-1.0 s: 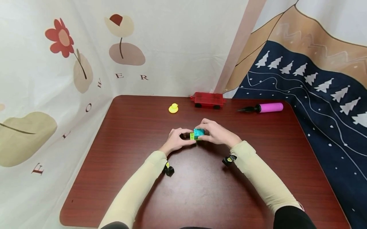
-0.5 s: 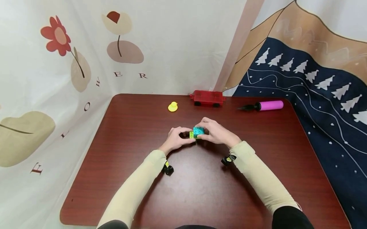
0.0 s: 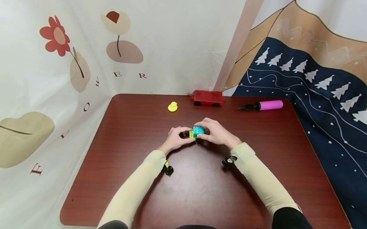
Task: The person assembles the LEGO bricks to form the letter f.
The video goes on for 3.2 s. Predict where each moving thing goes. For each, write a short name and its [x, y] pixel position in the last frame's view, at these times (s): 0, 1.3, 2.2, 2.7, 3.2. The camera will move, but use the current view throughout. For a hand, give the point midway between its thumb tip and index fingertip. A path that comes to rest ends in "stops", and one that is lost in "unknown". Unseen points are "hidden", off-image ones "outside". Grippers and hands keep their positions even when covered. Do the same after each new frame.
right hand: [191, 132] [194, 124] stops

